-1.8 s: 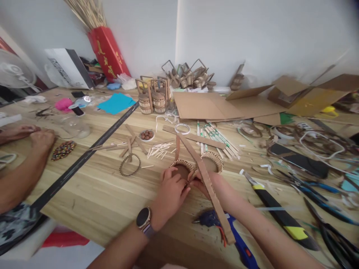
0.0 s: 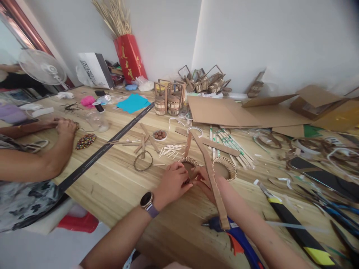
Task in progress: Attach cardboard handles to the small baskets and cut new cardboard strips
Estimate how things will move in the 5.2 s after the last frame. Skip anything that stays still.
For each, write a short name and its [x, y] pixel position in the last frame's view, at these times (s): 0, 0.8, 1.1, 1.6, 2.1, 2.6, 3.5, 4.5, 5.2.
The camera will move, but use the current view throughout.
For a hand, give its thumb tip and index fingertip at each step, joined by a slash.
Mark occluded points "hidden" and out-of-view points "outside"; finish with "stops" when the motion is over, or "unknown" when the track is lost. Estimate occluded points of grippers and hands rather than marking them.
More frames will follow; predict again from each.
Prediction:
blue hot glue gun: [232, 228] [232, 228] [237, 232] [252, 225] [236, 207] [233, 209] [232, 208] [220, 200] [221, 200]
short cardboard strip: [196, 178] [192, 172] [192, 172] [194, 172] [194, 172] [195, 171] [185, 160] [190, 183] [191, 183]
left hand: [192, 185]/[189, 184] [189, 182]/[189, 184] [190, 182]/[189, 184] [192, 184]/[187, 186] [192, 185]/[187, 184] [192, 184]/[188, 184] [185, 171]/[185, 173] [178, 179]/[185, 182] [179, 180]/[186, 182]
right hand: [198, 179]/[192, 180] outside/[253, 264] [245, 259]/[245, 236] [254, 245]/[246, 235] [221, 207]/[229, 223] [220, 209]/[227, 223] [217, 206]/[216, 207] [209, 202]/[207, 196] [210, 200]/[209, 199]

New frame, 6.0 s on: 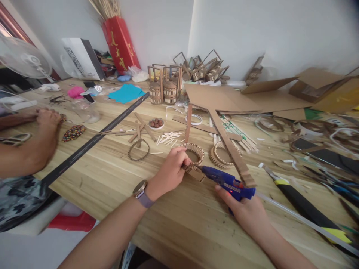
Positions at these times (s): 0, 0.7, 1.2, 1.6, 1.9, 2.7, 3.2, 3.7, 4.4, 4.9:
blue hot glue gun: [231, 185] [232, 185] [232, 190] [229, 191] [228, 190] [228, 189] [228, 190] [227, 191] [222, 195] [223, 195]
left hand: [177, 168]/[185, 168] [181, 165]/[185, 168] [182, 165]/[184, 167] [182, 164]/[184, 167] stops
right hand: [217, 185]/[213, 184] [216, 184]/[214, 184] [217, 187]/[221, 195] [216, 188]/[220, 196] [215, 188]/[216, 193] [215, 188]/[217, 194] [215, 187]/[223, 199] [215, 189]/[223, 199] [211, 191]/[214, 193] [210, 191]/[217, 195]

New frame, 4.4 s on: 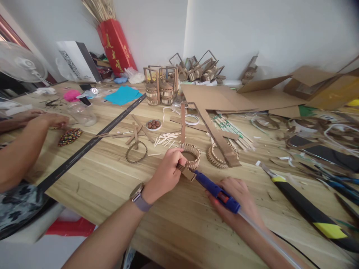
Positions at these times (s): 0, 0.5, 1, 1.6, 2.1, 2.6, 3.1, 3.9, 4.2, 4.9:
blue hot glue gun: [220, 194] [221, 194] [221, 195] [220, 193] [220, 197] [221, 195] [220, 195] [221, 194] [222, 193] [228, 193]
right hand: [209, 191]/[213, 193] [209, 191]/[215, 195] [209, 192]/[216, 196] [210, 192]/[216, 197] [211, 195]/[212, 195] [209, 193]/[215, 197] [208, 192]/[214, 197] [209, 193]/[218, 199] [210, 191]/[219, 200] [227, 221]/[210, 205]

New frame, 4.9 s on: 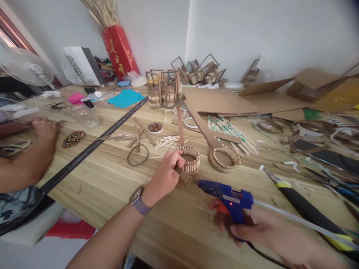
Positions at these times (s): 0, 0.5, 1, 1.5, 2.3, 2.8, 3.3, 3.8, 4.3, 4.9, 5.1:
blue hot glue gun: [230, 199] [230, 199] [226, 196] [224, 194] [225, 194] [226, 195] [239, 192] [250, 211] [241, 211] stops
short cardboard strip: [185, 176] [184, 176] [184, 176] [184, 176] [184, 176] [184, 176] [187, 179] [188, 181] [180, 178] [227, 188] [216, 177]
left hand: [178, 165]/[179, 169] [178, 165]/[179, 169] [178, 165]/[180, 170] [178, 166]/[180, 170] [178, 165]/[179, 170] [177, 166]/[179, 169] [177, 168]/[181, 171] [177, 167]/[181, 172] [185, 177]/[182, 180] [196, 199]/[196, 183] [179, 173]/[189, 167]
right hand: [229, 229]/[211, 210] [219, 204]/[216, 203] [216, 198]/[211, 192] [215, 197]/[210, 190] [215, 196]/[213, 191] [216, 196]/[215, 193] [226, 199]/[222, 196] [271, 260]/[244, 232] [261, 234]/[253, 224] [227, 189]/[224, 192] [218, 176]/[223, 183]

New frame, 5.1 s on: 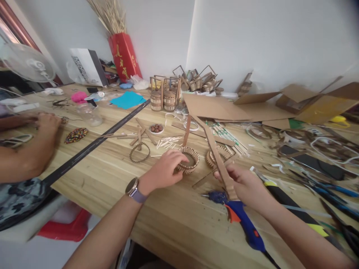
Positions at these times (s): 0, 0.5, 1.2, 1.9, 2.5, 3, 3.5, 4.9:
small woven basket with long cardboard handle: [187, 159] [188, 160] [189, 159] [188, 158] [188, 158] [188, 161] [189, 164] [190, 168]
short cardboard strip: [212, 173] [199, 162] [197, 161] [195, 160] [194, 159] [195, 163] [198, 166] [204, 169]
left hand: [179, 170]/[188, 164] [185, 179]/[190, 167] [190, 177]/[185, 174] [191, 174]/[186, 173] [190, 175]/[186, 173] [193, 178]/[188, 176] [192, 179]/[189, 177] [198, 183]/[194, 180]
right hand: [214, 172]/[218, 179] [198, 166]/[197, 172] unknown

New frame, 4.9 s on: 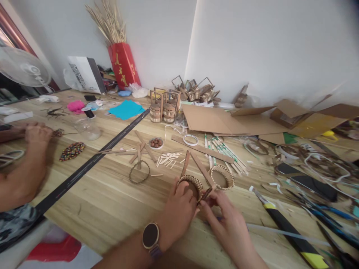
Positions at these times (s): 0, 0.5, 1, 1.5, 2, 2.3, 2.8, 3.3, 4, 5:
small woven basket with long cardboard handle: [191, 189] [196, 195] [199, 193] [194, 189] [194, 190] [197, 189] [196, 192] [196, 191] [200, 195] [200, 195]
short cardboard strip: [206, 194] [217, 196] [225, 194] [225, 191] [225, 190] [225, 189] [222, 189] [222, 189] [211, 177] [210, 176]
left hand: [199, 207]/[196, 203] [207, 213]/[201, 203] [215, 213]/[207, 204] [213, 202]/[219, 185] [220, 198]/[228, 198] [218, 197]/[224, 195] [219, 197]/[226, 196] [219, 197]/[222, 194] [211, 184]/[213, 183] [211, 183]/[210, 182]
right hand: [204, 201]/[203, 203] [217, 203]/[212, 202] [222, 199]/[216, 197] [221, 197]/[214, 193] [223, 195]/[216, 190] [230, 197]/[222, 190] [225, 195]/[219, 193] [232, 193]/[225, 189] [276, 207]/[269, 206] unknown

